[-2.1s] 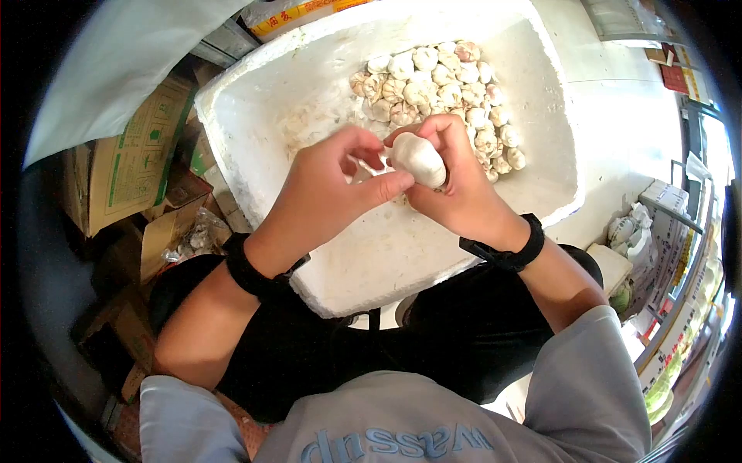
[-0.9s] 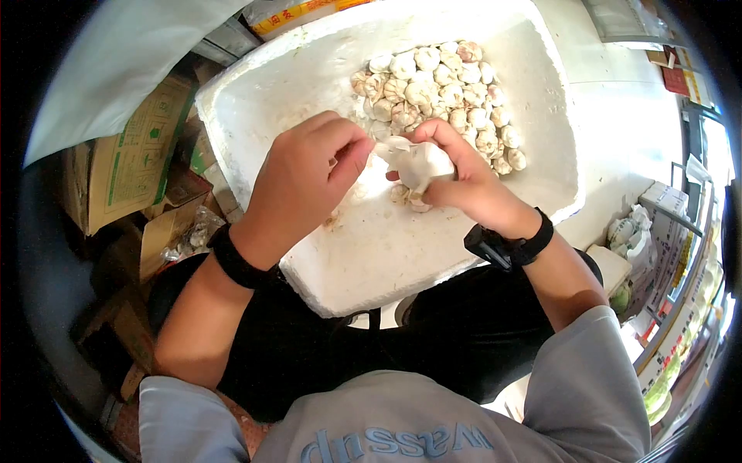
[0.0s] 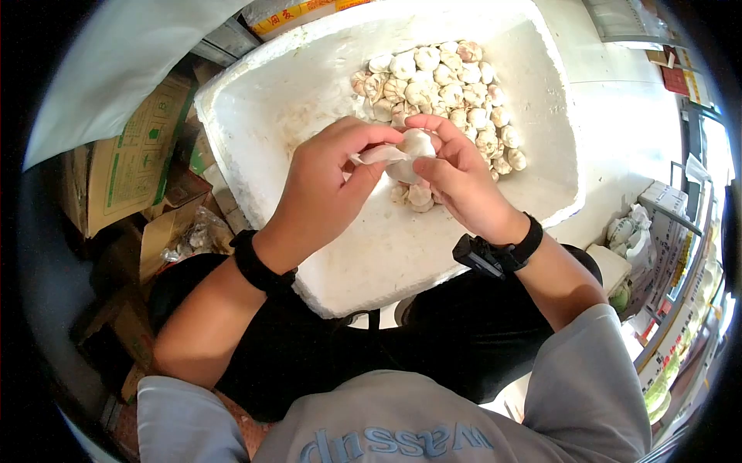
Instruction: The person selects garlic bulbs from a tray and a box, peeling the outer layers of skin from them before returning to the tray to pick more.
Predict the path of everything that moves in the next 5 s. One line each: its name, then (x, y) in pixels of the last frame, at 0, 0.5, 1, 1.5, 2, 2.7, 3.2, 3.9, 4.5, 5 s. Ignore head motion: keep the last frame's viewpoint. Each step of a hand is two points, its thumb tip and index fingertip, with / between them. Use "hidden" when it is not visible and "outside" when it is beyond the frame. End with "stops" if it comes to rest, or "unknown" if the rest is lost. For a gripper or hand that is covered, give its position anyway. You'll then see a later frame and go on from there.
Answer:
white garlic bulb: (413, 155) (414, 157) (422, 155) (413, 158) (422, 163) (428, 174) (430, 171) (425, 151) (488, 88) hidden
strip of garlic skin: (379, 155) (376, 168) (345, 129) hidden hidden hidden hidden hidden hidden hidden
left hand: (378, 160)/(399, 139) (383, 168)/(395, 149) (372, 123)/(371, 106) (396, 156)/(393, 147) (402, 165)/(398, 157) (398, 186)/(416, 154) (374, 148)/(376, 139) (365, 143)/(361, 128) (331, 141)/(327, 136) (317, 161)/(313, 154)
right hand: (414, 157)/(406, 123) (410, 177)/(396, 130) (432, 165)/(403, 114) (419, 161)/(399, 122) (416, 183)/(392, 133) (428, 193)/(401, 137) (435, 189)/(409, 141) (425, 158)/(408, 130) (490, 97)/(490, 77) (539, 113)/(538, 116)

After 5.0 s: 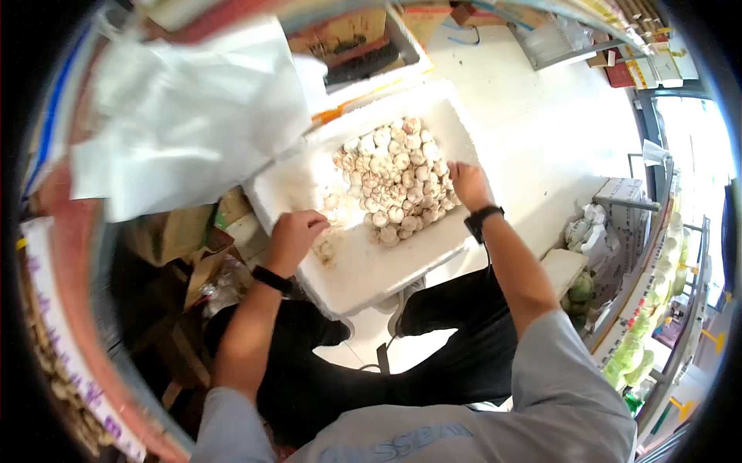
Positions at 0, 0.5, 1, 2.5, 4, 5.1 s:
left hand: (326, 219)/(322, 216) outside/(343, 436) unknown

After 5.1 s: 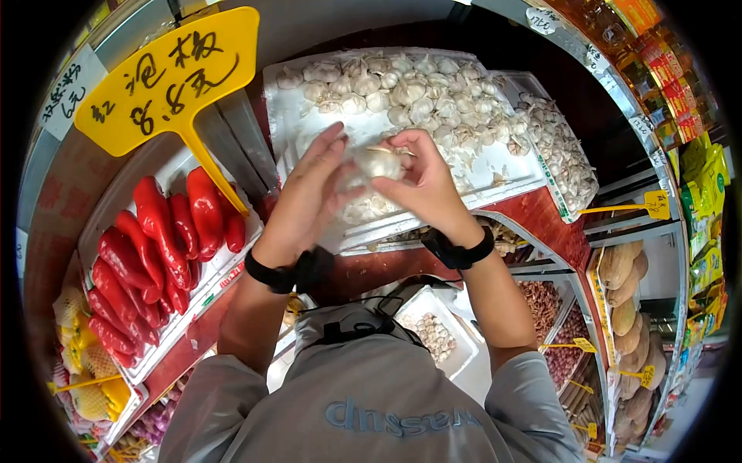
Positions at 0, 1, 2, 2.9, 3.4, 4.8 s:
large white garlic bulb: (380, 164) (335, 199) (344, 242) (504, 341) (485, 373) (423, 358)
white garlic bulb: hidden (418, 134) (357, 211) (517, 334) (489, 372) (427, 360)
small garlic bulb: hidden (391, 145) (387, 143) (508, 378) (446, 394) hidden
left hand: (338, 141)/(351, 130) (326, 163)/(339, 159) (327, 196)/(355, 179) (524, 317)/(525, 326) (493, 360)/(495, 367) (432, 359)/(428, 361)
right hand: (378, 176)/(387, 143) (419, 132)/(423, 133) (387, 150)/(382, 129) (519, 373)/(515, 366) (455, 390)/(448, 391) (432, 358)/(427, 355)

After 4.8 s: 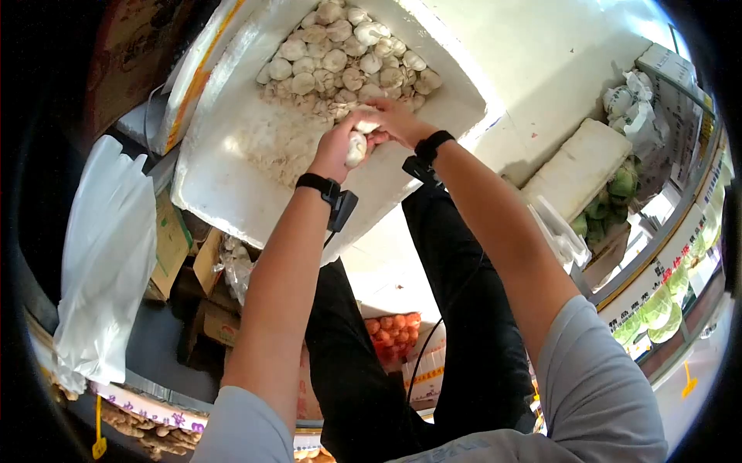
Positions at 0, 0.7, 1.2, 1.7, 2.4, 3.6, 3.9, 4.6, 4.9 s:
large white garlic bulb: (355, 148) (350, 131) hidden hidden hidden hidden hidden hidden hidden
left hand: (360, 112)/(368, 121) (349, 108)/(354, 110) (374, 86)/(373, 92) (345, 122)/(350, 122) outside unknown
right hand: (357, 105)/(358, 102) (406, 72)/(401, 78) (413, 95)/(399, 103) (397, 105)/(392, 111) unknown

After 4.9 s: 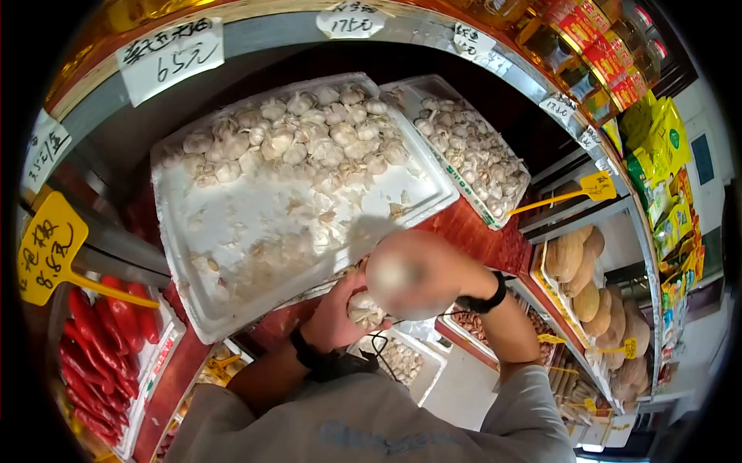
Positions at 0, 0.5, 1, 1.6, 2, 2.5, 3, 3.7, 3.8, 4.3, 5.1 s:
off-white garlic bulb: (365, 309) (355, 316) (354, 314) (341, 308) (319, 295) (321, 286) (331, 292) (334, 296) (333, 297) (328, 301) (326, 288)
white garlic bulb: (391, 274) (367, 290) (368, 288) (357, 288) (331, 275) (331, 265) (343, 268) (348, 278) (347, 273) (345, 283) hidden
off-white garlic bulb: (394, 153) (392, 150) (376, 238) (345, 270) (321, 252) (321, 250) (323, 248) (319, 259) (318, 256) (320, 267) (310, 251)
left hand: (353, 270)/(387, 265) (346, 275)/(368, 269) (329, 264)/(374, 266) (323, 261)/(363, 259) (294, 240)/(334, 245) (296, 233)/(334, 238) (290, 238)/(342, 239) (293, 242)/(345, 241) (293, 241)/(344, 242) (296, 242)/(348, 253) (282, 238)/(332, 225)
right hand: (403, 282)/(383, 248) (394, 158)/(387, 136) (383, 255)/(374, 215) (346, 262)/(333, 245) (314, 203)/(310, 203) (320, 247)/(316, 236) (344, 199)/(333, 184) (343, 262)/(342, 258) (346, 252)/(348, 249) (337, 255)/(328, 242) (335, 265)/(330, 246)

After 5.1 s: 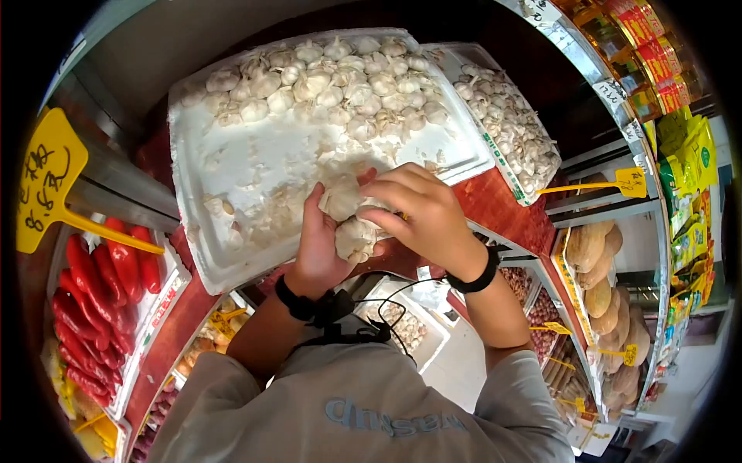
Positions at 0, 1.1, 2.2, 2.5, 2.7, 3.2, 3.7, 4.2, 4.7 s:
off-white garlic bulb: (355, 240) (359, 251) (354, 260) (363, 271) (362, 272) (347, 261) (370, 262) (415, 291) (444, 309)
white garlic bulb: hidden hidden (375, 234) (389, 244) (387, 250) (372, 239) (396, 243) (438, 280) (465, 299)
off-white garlic bulb: (341, 197) (368, 210) (336, 226) (351, 237) (351, 241) (335, 233) (366, 235) (412, 261) (443, 285)
white garlic bulb with stem: (435, 112) (435, 112) (432, 143) (404, 208) (396, 216) (376, 203) (402, 210) (458, 257) (485, 277)
left hand: (313, 179)/(369, 172) (332, 193)/(375, 198) (323, 191)/(384, 183) (337, 195)/(394, 185) (340, 203)/(390, 194) (321, 195)/(375, 178) (353, 199)/(394, 188) (416, 226)/(456, 236) (447, 254)/(477, 254)
right hand: (372, 213)/(371, 190) (370, 228)/(355, 180) (453, 137)/(446, 133) (421, 197)/(413, 193) (413, 201)/(404, 198) (398, 181)/(378, 186) (423, 214)/(413, 196) (475, 259)/(474, 253) (495, 272)/(495, 260)

